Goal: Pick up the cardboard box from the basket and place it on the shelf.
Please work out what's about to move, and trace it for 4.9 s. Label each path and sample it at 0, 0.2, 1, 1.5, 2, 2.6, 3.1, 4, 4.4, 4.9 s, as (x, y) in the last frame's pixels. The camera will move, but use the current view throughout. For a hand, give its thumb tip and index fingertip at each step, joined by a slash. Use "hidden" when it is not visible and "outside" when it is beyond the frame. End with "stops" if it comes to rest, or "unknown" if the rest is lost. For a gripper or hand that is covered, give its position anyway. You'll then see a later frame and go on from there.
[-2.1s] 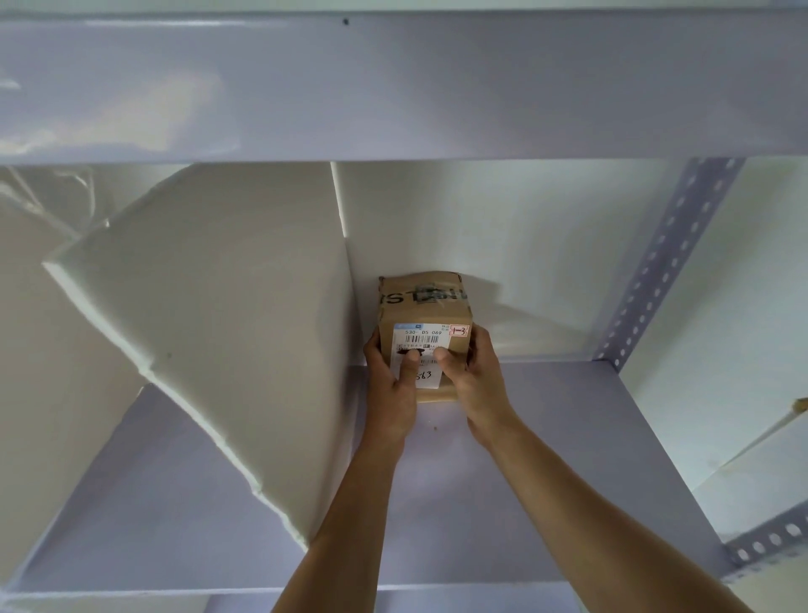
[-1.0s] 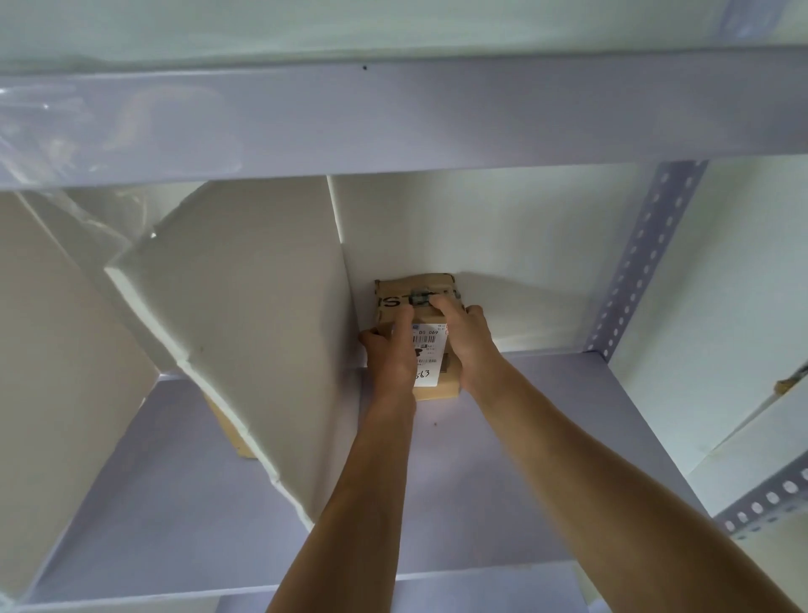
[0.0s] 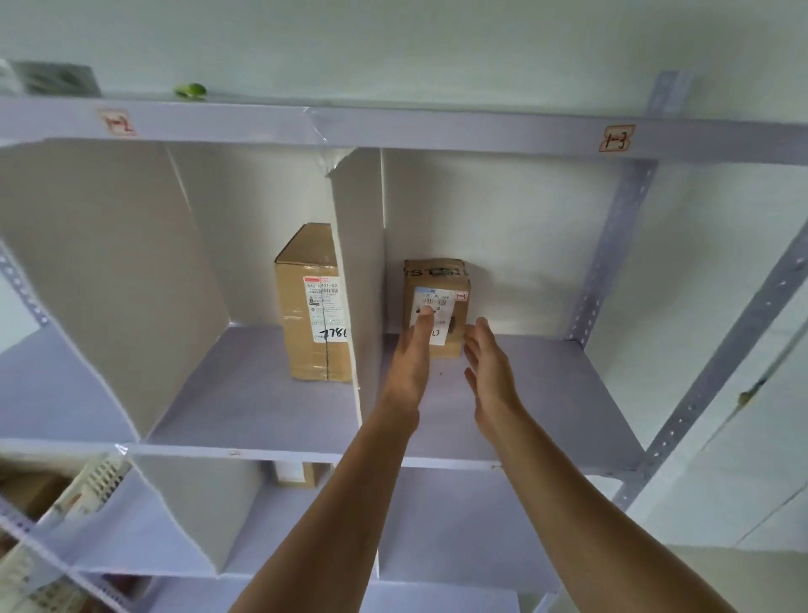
left hand: (428, 305)/(428, 314) (419, 349)/(418, 348) (6, 579)/(75, 534) outside outside outside outside outside outside outside
right hand: (479, 326)/(456, 329) (462, 357)/(449, 350) (181, 487)/(183, 476) outside outside outside outside outside outside outside

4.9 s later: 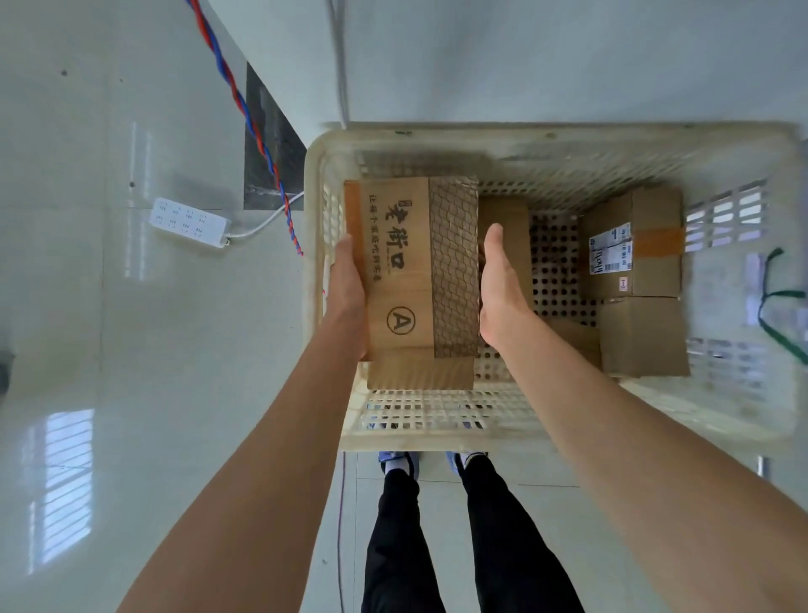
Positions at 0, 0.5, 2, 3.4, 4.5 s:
printed cardboard box with dark patterned band: (413, 269) (504, 256) hidden hidden hidden
left hand: (351, 238)/(391, 256) (306, 229)/(399, 239) unknown
right hand: (492, 222)/(484, 251) outside/(679, 222) unknown

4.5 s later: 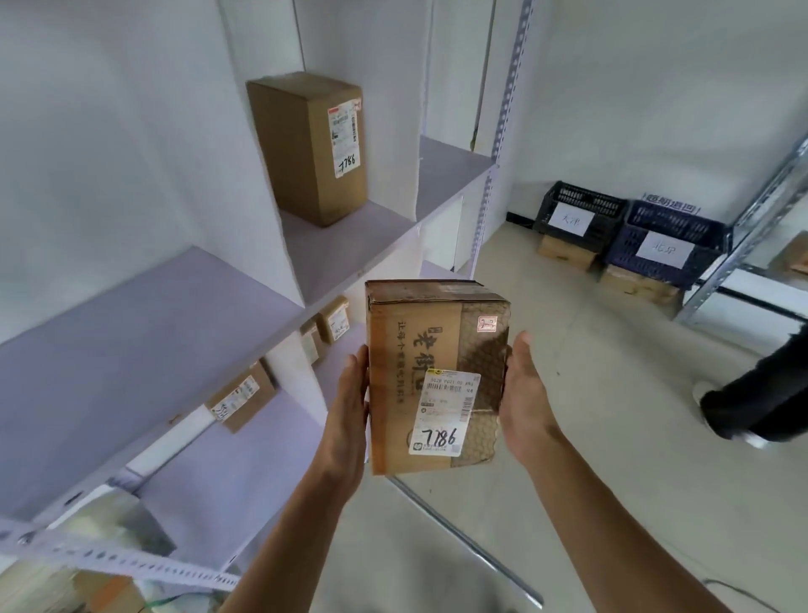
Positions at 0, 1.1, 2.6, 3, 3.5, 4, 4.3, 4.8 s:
printed cardboard box with dark patterned band: (436, 378) (497, 264) (422, 285) (413, 283) (388, 276) (381, 276) (388, 275) (391, 274)
left hand: (354, 355)/(400, 342) (466, 254)/(473, 254) (414, 304)/(404, 293) (407, 289)/(385, 289) (384, 276)/(365, 280) (375, 279)/(357, 283) (382, 267)/(366, 273) (368, 256)/(359, 263)
right hand: (519, 334)/(473, 343) (526, 230)/(500, 248) (444, 271)/(427, 275) (423, 264)/(413, 267) (392, 273)/(385, 260) (388, 274)/(382, 258) (390, 275)/(384, 255) (386, 244)/(381, 242)

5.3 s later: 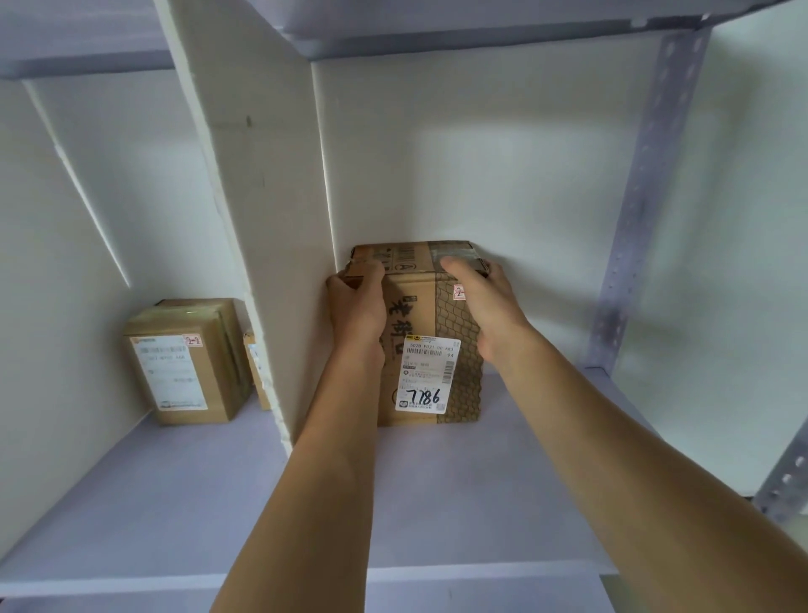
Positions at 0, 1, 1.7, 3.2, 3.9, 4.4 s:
printed cardboard box with dark patterned band: (417, 332) (418, 293) (418, 293) hidden hidden hidden
left hand: (377, 267)/(366, 278) outside unknown
right hand: (440, 261)/(459, 265) outside/(452, 51) unknown

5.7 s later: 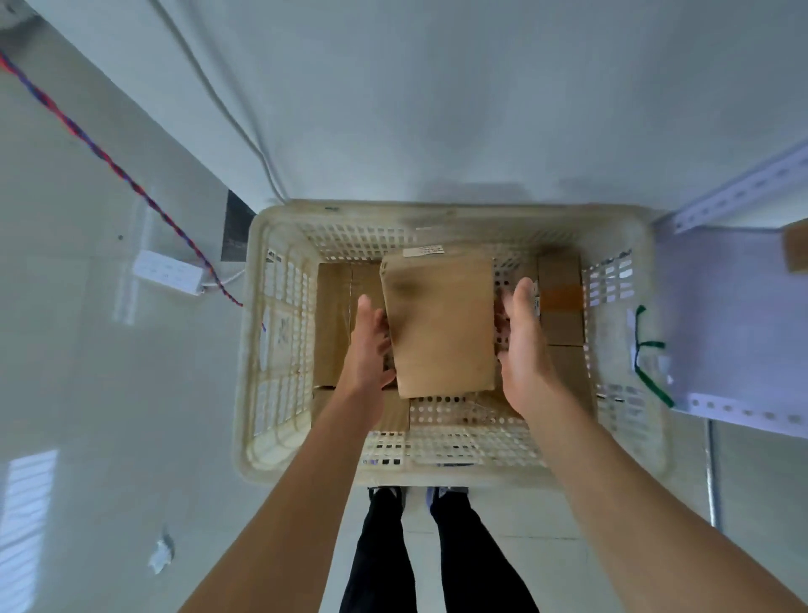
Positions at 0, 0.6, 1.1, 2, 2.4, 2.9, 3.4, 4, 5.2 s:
plain cardboard box with 1-1 sticker: (439, 324) (483, 346) hidden hidden hidden hidden hidden hidden hidden
left hand: (363, 294)/(391, 309) (196, 398)/(351, 338) unknown
right hand: (525, 277)/(504, 285) outside/(626, 304) unknown

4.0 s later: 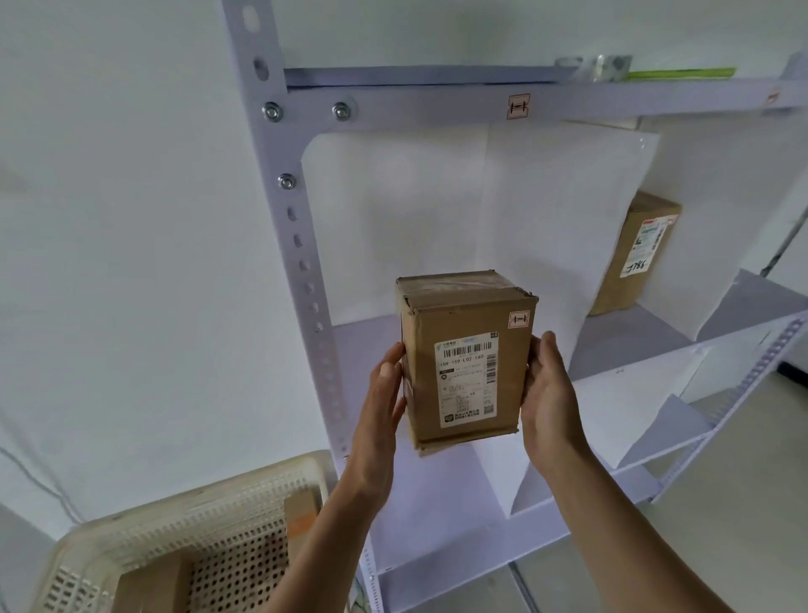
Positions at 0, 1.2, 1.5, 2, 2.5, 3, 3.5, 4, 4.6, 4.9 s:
plain cardboard box with 1-1 sticker: (465, 361) (476, 307) (464, 290) (451, 277) (448, 277) (451, 274) (450, 275) (450, 274) (457, 273) (457, 273)
left hand: (395, 365)/(408, 339) (476, 304)/(450, 281) (465, 289)/(428, 271) (445, 285)/(426, 262) (448, 281)/(420, 262) (452, 231)/(433, 264) (441, 237)/(424, 264) (438, 226)/(419, 264) (418, 259)/(410, 273) (415, 304)/(412, 317)
right hand: (545, 340)/(501, 336) (529, 289)/(497, 289) (514, 268)/(483, 271) (478, 261)/(470, 255) (470, 269)/(467, 262) (480, 231)/(461, 241) (472, 228)/(457, 248) (478, 219)/(458, 241) (510, 262)/(489, 277) (496, 295)/(473, 308)

